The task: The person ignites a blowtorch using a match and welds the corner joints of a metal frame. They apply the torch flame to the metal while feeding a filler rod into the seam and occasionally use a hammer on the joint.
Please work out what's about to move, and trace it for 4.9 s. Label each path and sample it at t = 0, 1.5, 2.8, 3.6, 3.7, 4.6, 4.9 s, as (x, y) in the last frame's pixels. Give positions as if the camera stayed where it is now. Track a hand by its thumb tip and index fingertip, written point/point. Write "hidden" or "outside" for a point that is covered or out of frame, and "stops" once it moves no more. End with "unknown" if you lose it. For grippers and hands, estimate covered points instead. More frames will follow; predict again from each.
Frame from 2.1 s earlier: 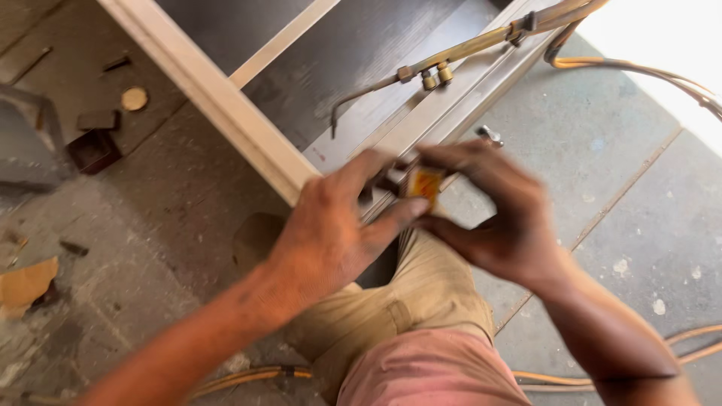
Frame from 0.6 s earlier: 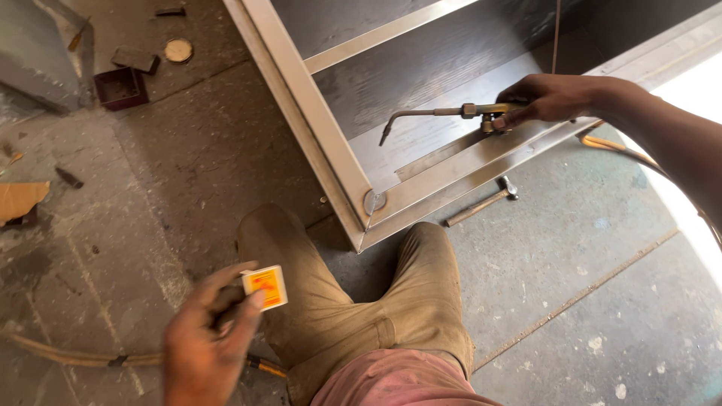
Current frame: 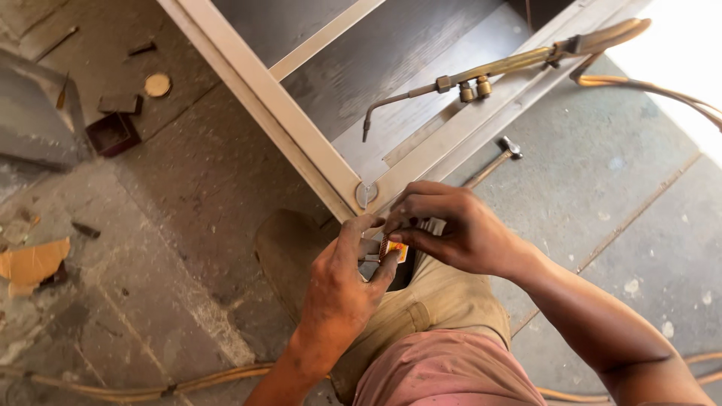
gas welding torch: (479, 73) (479, 73) (605, 201) (604, 222) (605, 224) (620, 206) (611, 202)
small yellow matchbox: (394, 249) (180, 276) hidden hidden hidden hidden hidden
matchstick: (386, 239) (555, 168) hidden hidden hidden hidden hidden
left hand: (399, 252)/(376, 215) (178, 263)/(159, 267) (296, 219)/(290, 220) (248, 237)/(254, 241) (206, 244)/(214, 243) (501, 249)/(508, 235) (586, 218)/(585, 203)
right hand: (398, 239)/(392, 225) (550, 153)/(560, 143) (589, 241)/(606, 217) (580, 241)/(597, 218) (579, 242)/(591, 223) (572, 232)/(595, 205) (570, 231)/(592, 191)

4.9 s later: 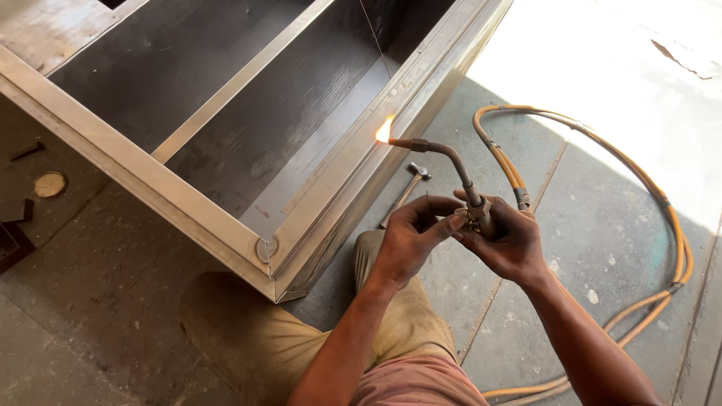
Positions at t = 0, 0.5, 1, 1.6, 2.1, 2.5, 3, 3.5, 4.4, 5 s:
gas welding torch: (474, 201) (480, 192) (468, 180) (473, 174) (469, 174) (465, 171) (467, 171) (471, 168) (477, 164) (476, 173)
thin metal filler rod: hidden hidden (435, 214) hidden hidden hidden hidden hidden hidden (186, 373)
left hand: (459, 219)/(459, 206) (465, 213)/(475, 198) (456, 202)/(463, 188) (459, 197)/(466, 182) (450, 200)/(449, 188) (450, 199)/(450, 183) (451, 196)/(459, 179) (455, 193)/(464, 175) (385, 226)/(415, 218) (168, 380)/(187, 343)
right hand: (456, 233)/(463, 195) (472, 217)/(472, 185) (455, 221)/(458, 179) (467, 203)/(464, 174) (458, 216)/(460, 184) (455, 212)/(454, 182) (463, 199)/(458, 169) (465, 198)/(463, 170) (461, 196)/(467, 186) (461, 204)/(467, 192)

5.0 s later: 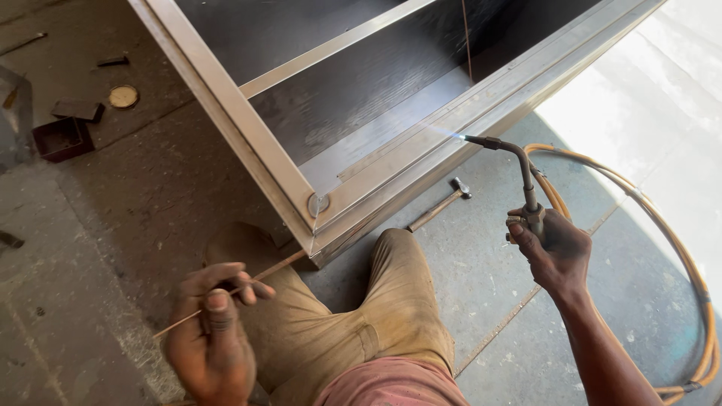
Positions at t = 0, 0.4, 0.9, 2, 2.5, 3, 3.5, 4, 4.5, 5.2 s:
gas welding torch: (530, 203) (491, 239) (420, 297) (441, 209) (433, 202) (433, 211) (436, 214) (435, 219) (450, 245) (420, 261)
thin metal filler rod: (231, 293) (204, 297) (286, 292) (300, 258) (303, 256) (304, 255) (302, 255) (300, 254) (300, 255) (301, 262)
left hand: (217, 293)/(237, 268) (185, 335)/(185, 314) (279, 327)/(280, 305) (301, 287)/(290, 266) (301, 290)/(291, 269) (300, 291)/(292, 269) (298, 290)/(290, 268) (294, 287)/(288, 267) (292, 291)/(287, 270) (290, 300)/(288, 279)
right hand: (510, 226)/(516, 218) (474, 277)/(486, 251) (417, 318)/(431, 298) (458, 232)/(457, 213) (456, 223)/(448, 205) (453, 235)/(453, 211) (452, 239)/(454, 214) (450, 243)/(449, 220) (451, 275)/(458, 249) (419, 286)/(426, 258)

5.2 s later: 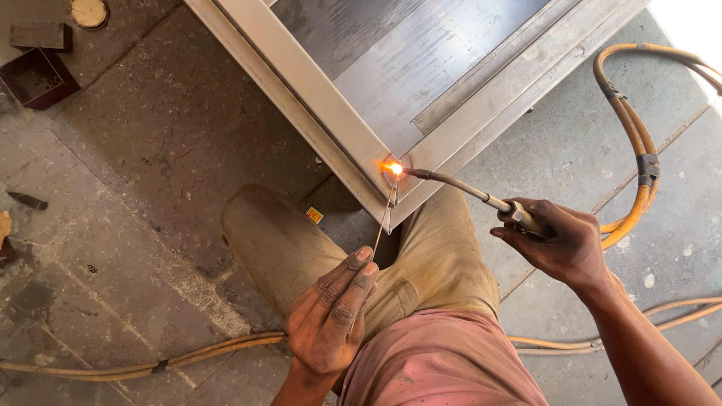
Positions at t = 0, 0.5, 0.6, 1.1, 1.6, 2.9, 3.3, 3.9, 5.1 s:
gas welding torch: (501, 206) (540, 185) (565, 173) (510, 184) (531, 235) (483, 254) (479, 252) (476, 248) (570, 254)
thin metal filler rod: (379, 237) (379, 238) (379, 237) (376, 242) (359, 265) (373, 263) (372, 258) (373, 249) hidden
left hand: (370, 280)/(369, 263) (366, 277)/(366, 260) (365, 276)/(364, 259) (364, 291)/(361, 274) (336, 324)/(329, 315) (354, 307)/(349, 294) (355, 298)/(350, 286) (352, 288)/(346, 278) unknown
right hand: (498, 235)/(509, 204) (528, 224)/(542, 204) (553, 213)/(569, 194) (520, 219)/(536, 198) (520, 254)/(547, 242) (472, 270)/(497, 260) (470, 270)/(495, 263) (468, 268)/(490, 259) (533, 257)/(558, 270)

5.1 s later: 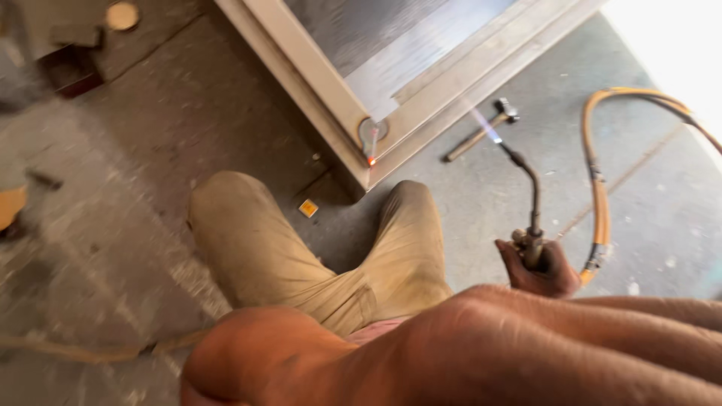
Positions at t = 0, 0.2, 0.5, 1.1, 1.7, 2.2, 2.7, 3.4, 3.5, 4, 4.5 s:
gas welding torch: (535, 231) (508, 246) (446, 268) (421, 267) (423, 269) (424, 267) (425, 266) (432, 263) (448, 259) (437, 260) (439, 256)
thin metal filler rod: hidden hidden hidden (339, 187) (332, 187) (331, 185) (332, 183) (336, 176) (337, 173) (324, 184) (321, 192)
left hand: outside (466, 222)/(544, 227) (279, 175)/(326, 160) (311, 211)/(317, 190) (307, 227)/(309, 197) (306, 224)/(308, 192) (308, 219)/(309, 187) (316, 208)/(314, 176) (317, 205)/(315, 172) (304, 214)/(294, 191) (301, 221)/(292, 199)
right hand: (502, 235)/(524, 247) (482, 234)/(505, 247) (430, 261)/(454, 268) (406, 276)/(431, 276) (409, 278)/(433, 276) (408, 276)/(433, 275) (408, 276)/(434, 276) (417, 273)/(443, 272) (430, 271)/(455, 263) (431, 265)/(446, 254) (433, 262)/(447, 250)

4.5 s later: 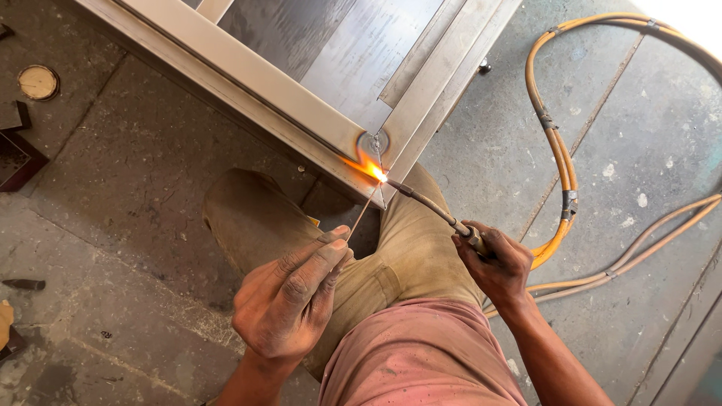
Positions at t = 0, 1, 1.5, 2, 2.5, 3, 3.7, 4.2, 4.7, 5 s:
gas welding torch: (461, 229) (461, 229) (460, 228) (453, 223) (453, 223) (453, 222) stops
thin metal filler rod: (358, 222) (357, 217) (354, 212) (352, 208) (351, 206) (350, 203) (352, 197) stops
left hand: (346, 255)/(335, 240) (340, 244)/(330, 235) (339, 242)/(327, 231) (337, 235)/(325, 222) (335, 232)/(324, 220) (333, 230)/(324, 217) (334, 224)/(324, 213) (338, 223)/(329, 212) stops

